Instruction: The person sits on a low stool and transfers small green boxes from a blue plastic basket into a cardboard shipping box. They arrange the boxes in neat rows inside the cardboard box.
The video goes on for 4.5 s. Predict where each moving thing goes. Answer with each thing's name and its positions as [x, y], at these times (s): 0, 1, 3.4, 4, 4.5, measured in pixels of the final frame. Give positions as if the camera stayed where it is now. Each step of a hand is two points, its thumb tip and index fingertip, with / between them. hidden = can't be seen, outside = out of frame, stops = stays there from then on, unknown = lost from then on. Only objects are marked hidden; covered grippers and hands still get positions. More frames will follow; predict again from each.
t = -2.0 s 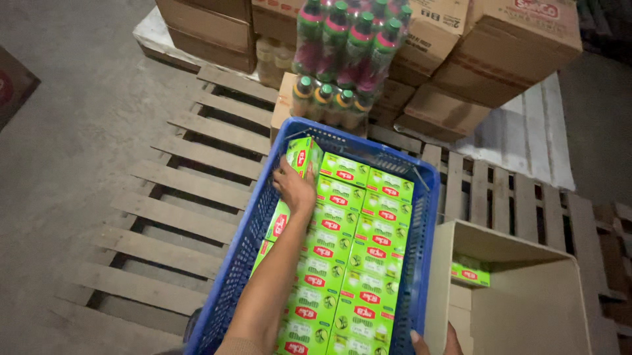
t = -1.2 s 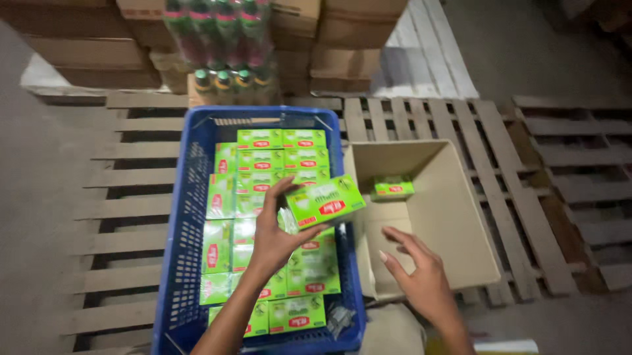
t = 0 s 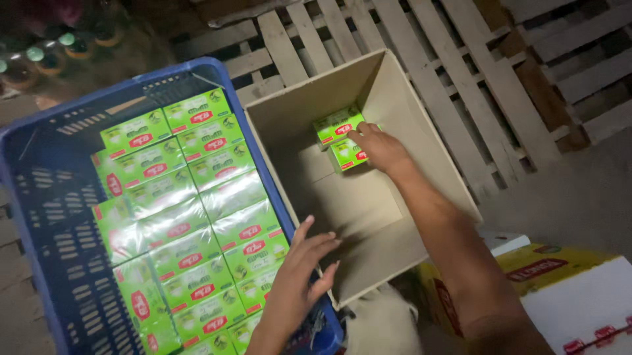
small green tea box: [118, 229] [118, 229] [85, 207] [50, 250] [114, 278]
left hand: [337, 267]/[339, 244] [333, 268]/[340, 259] [119, 224]/[107, 225] [100, 242]/[8, 249] [149, 292]/[65, 251]
right hand: [374, 154]/[350, 136] [363, 155]/[344, 138] [373, 241]/[372, 234] [317, 235]/[311, 224] [340, 207]/[337, 195]

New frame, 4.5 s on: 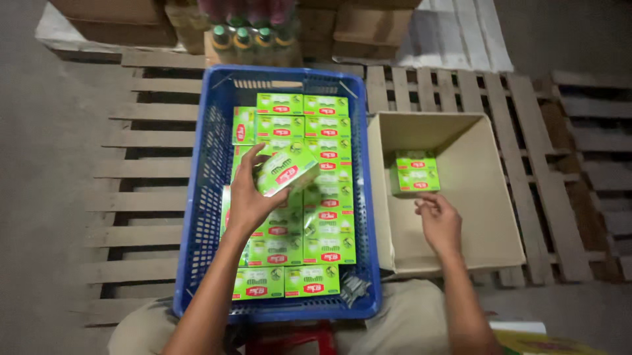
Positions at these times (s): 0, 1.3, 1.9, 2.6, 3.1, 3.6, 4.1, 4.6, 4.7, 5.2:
small green tea box: [286, 168] [436, 204] [419, 201] [412, 205] [413, 203] [425, 198] stops
left hand: [291, 191]/[263, 140] [409, 241]/[422, 208] [414, 235]/[424, 209] [412, 237]/[421, 213] [410, 236]/[419, 217] [322, 254]/[330, 230] [240, 219]/[225, 207] [236, 209]/[246, 223] [238, 209]/[247, 226] [237, 212]/[217, 212]
right hand: [421, 204]/[419, 196] [450, 222]/[442, 188] [435, 213]/[419, 188] [415, 216]/[410, 198] [429, 216]/[418, 200] [402, 204]/[397, 189] [379, 216]/[387, 202] [383, 214]/[393, 203] [383, 214]/[392, 202] [379, 215]/[385, 204]

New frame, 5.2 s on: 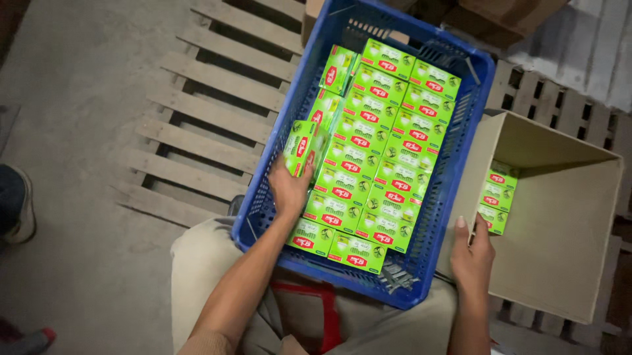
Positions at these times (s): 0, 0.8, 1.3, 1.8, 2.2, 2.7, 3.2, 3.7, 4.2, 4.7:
small green tea box: [301, 148] [448, 217] [505, 272] [506, 237] [477, 237] [464, 239] [461, 239] [475, 237] [490, 239] [490, 239]
small green tea box: [296, 196] [296, 196] [296, 196] [296, 196] [296, 196] [296, 196] [296, 196] [296, 196] [296, 196] [284, 203]
left hand: [313, 161]/[291, 153] [414, 243]/[430, 192] [482, 289]/[527, 252] [491, 278]/[511, 259] [481, 272]/[498, 261] [479, 271]/[493, 263] [477, 271]/[491, 263] [494, 281]/[499, 265] [357, 249]/[371, 222] [285, 189]/[288, 186]
right hand: [463, 222]/[469, 211] [486, 266]/[518, 226] [504, 294]/[521, 249] [513, 261]/[519, 221] [492, 258]/[489, 220] [475, 255]/[475, 233] [479, 257]/[471, 235] [483, 239]/[476, 231] [475, 229]/[475, 215] [470, 224]/[466, 217]

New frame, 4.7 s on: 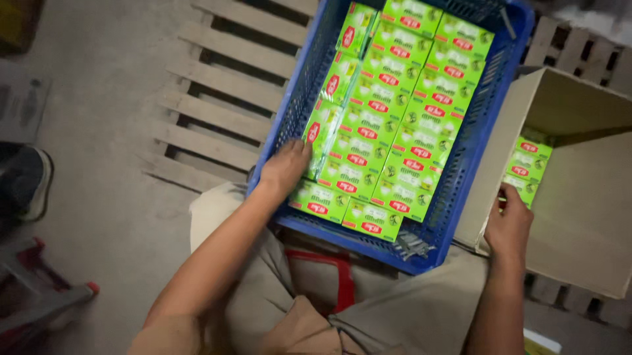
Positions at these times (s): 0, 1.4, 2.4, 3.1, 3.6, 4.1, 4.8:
small green tea box: [299, 170] [343, 160] [539, 212] [512, 234] [498, 240] [493, 237] [510, 241]
left hand: [301, 155]/[303, 152] [360, 151]/[337, 88] [459, 182]/[457, 165] [499, 239]/[492, 181] [500, 235]/[498, 179] [496, 236]/[493, 177] [496, 234]/[491, 174]
right hand: [493, 193]/[490, 186] [503, 201]/[516, 181] [555, 238]/[587, 218] [539, 264]/[525, 221] [514, 243]/[510, 232] [495, 229]/[481, 214] [512, 245]/[492, 200]

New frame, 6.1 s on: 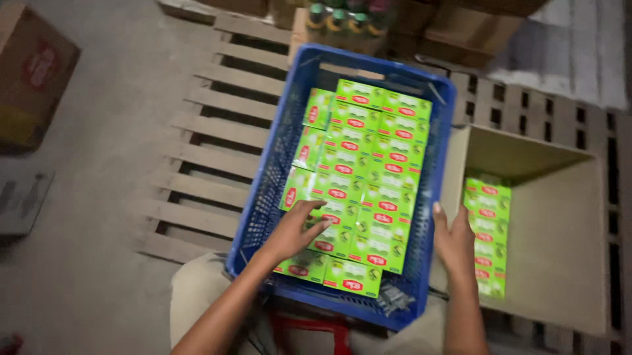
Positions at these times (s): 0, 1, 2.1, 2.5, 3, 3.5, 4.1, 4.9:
small green tea box: [359, 94] [365, 96] [390, 128] [454, 240] [499, 261] [462, 195] [448, 171] [436, 174]
left hand: [332, 224]/[328, 203] [358, 83]/[341, 97] [366, 119]/[341, 118] [431, 224]/[401, 209] [488, 268]/[454, 235] [458, 258]/[446, 232] [449, 260]/[437, 229] [438, 261]/[426, 229]
right hand: [439, 206]/[453, 201] [443, 219]/[458, 219] [433, 212]/[462, 195] [444, 269]/[482, 235] [505, 293]/[514, 243] [463, 215]/[466, 180] [448, 184]/[454, 161] [442, 185]/[437, 177]

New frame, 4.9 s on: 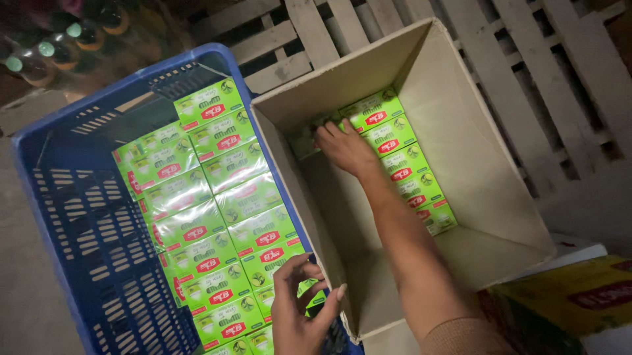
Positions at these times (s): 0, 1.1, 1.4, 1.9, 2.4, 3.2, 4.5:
small green tea box: [162, 161] [162, 161] [162, 161] [169, 162] [154, 158] [181, 230] [331, 171]
left hand: [340, 289]/[308, 258] [312, 323]/[292, 286] [204, 295]/[196, 272] [132, 168]/[133, 171] [121, 160]/[124, 144] [113, 245]/[125, 208] [332, 276]/[291, 228]
right hand: [330, 146]/[320, 140] [325, 219]/[320, 210] [344, 228]/[342, 204] [344, 236]/[351, 220] [342, 242]/[348, 229] [286, 266]/[291, 207] [348, 186]/[318, 151]

